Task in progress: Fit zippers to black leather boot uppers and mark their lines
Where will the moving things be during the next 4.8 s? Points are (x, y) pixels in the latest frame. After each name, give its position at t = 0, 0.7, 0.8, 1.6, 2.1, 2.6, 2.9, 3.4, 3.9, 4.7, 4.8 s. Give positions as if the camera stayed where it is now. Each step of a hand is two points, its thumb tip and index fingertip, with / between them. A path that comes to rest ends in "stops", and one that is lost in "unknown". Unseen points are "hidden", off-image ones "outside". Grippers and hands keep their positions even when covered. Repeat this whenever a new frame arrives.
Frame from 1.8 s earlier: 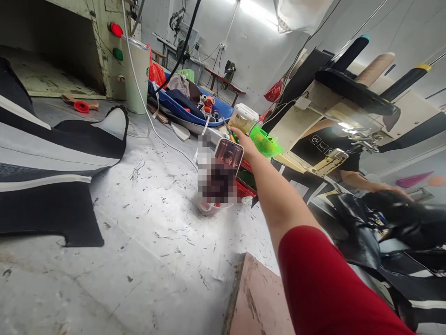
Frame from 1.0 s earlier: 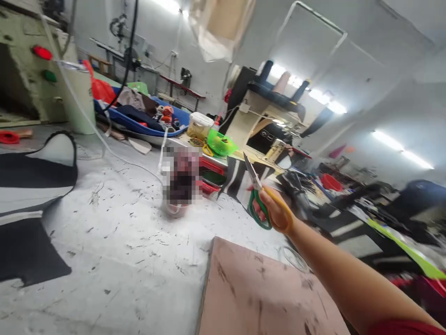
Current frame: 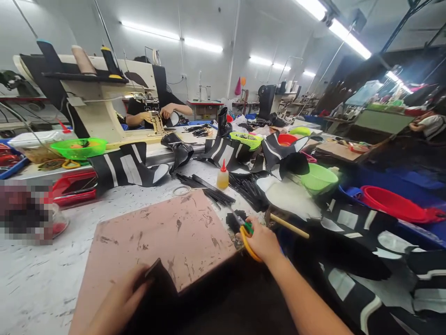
scissors with green and yellow handles: (245, 231) (256, 217) stops
black leather boot upper: (162, 290) (199, 293) (201, 301) outside outside (220, 332) outside outside (151, 294) (153, 262) (155, 258)
left hand: (154, 278)/(156, 270) (199, 285)/(200, 287) (199, 294)/(204, 293) (196, 319)/(204, 318) (199, 317)/(205, 312) (208, 334)/(214, 323) outside outside outside (134, 315)/(138, 310) (136, 309)/(138, 306)
right hand: (241, 231)/(246, 220) (202, 267)/(193, 268) (199, 275)/(193, 282) (197, 303)/(194, 313) (193, 302)/(195, 303) (233, 324)/(226, 314) (243, 307)/(242, 303) outside (158, 272)/(177, 261) (187, 266)/(200, 274) (187, 262)/(199, 265)

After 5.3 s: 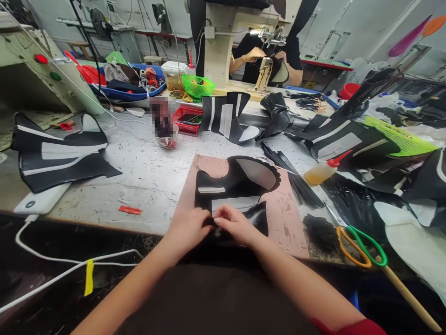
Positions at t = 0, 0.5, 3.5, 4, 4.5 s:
black leather boot upper: (233, 195) (242, 191) (238, 210) stops
left hand: (209, 222)/(205, 221) (214, 208)/(224, 210) (222, 243)/(222, 231) (218, 240)/(228, 228) (232, 243)/(236, 226)
right hand: (213, 220)/(216, 219) (221, 199)/(220, 208) unknown

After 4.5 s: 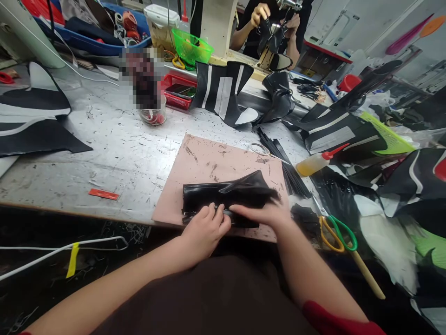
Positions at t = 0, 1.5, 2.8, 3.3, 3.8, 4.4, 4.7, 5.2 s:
black leather boot upper: (227, 198) (226, 194) (223, 189) (227, 190) (230, 197) (234, 189) stops
thin white marking pen with yellow band: hidden hidden hidden (274, 151) (364, 188) (231, 206) stops
left hand: (221, 233)/(226, 216) (242, 233)/(242, 211) (247, 234)/(247, 206) (234, 226)/(243, 213) (204, 236)/(216, 225) (207, 233)/(215, 224) stops
right hand: (234, 202)/(236, 192) (247, 191)/(244, 180) (251, 189)/(251, 171) (284, 158)/(279, 155) (315, 175)/(310, 172) (221, 207)/(218, 208) stops

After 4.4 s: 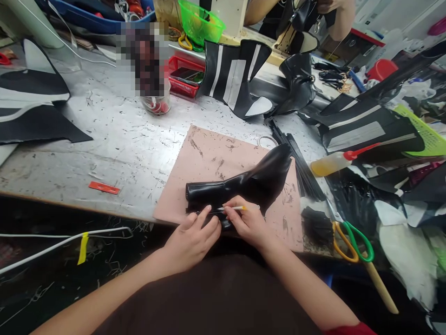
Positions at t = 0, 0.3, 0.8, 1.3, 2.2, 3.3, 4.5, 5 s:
black leather boot upper: (240, 189) (241, 189) (241, 188) (241, 188) (241, 188) (241, 188) (236, 204) (232, 228)
left hand: (210, 235)/(218, 225) (211, 234)/(219, 224) (211, 235)/(219, 225) (211, 235)/(219, 226) (211, 234)/(219, 224) (211, 234)/(219, 225) (211, 215)/(209, 203) (197, 229)/(198, 229)
right hand: (227, 209)/(223, 210) (226, 209)/(223, 210) (226, 210)/(224, 213) (230, 208)/(228, 214) (232, 206)/(230, 212) (232, 207)/(230, 212) (266, 195)/(260, 190) (280, 192)/(269, 193)

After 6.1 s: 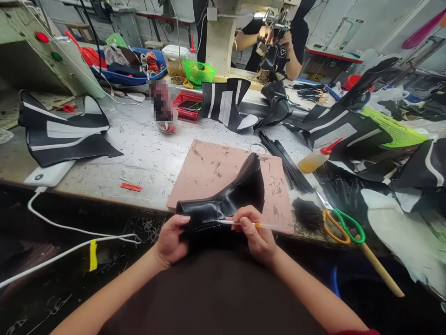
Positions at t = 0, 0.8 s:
thin white marking pen with yellow band: (249, 224) (239, 229)
right hand: (241, 218)/(236, 224) (228, 227)/(225, 235)

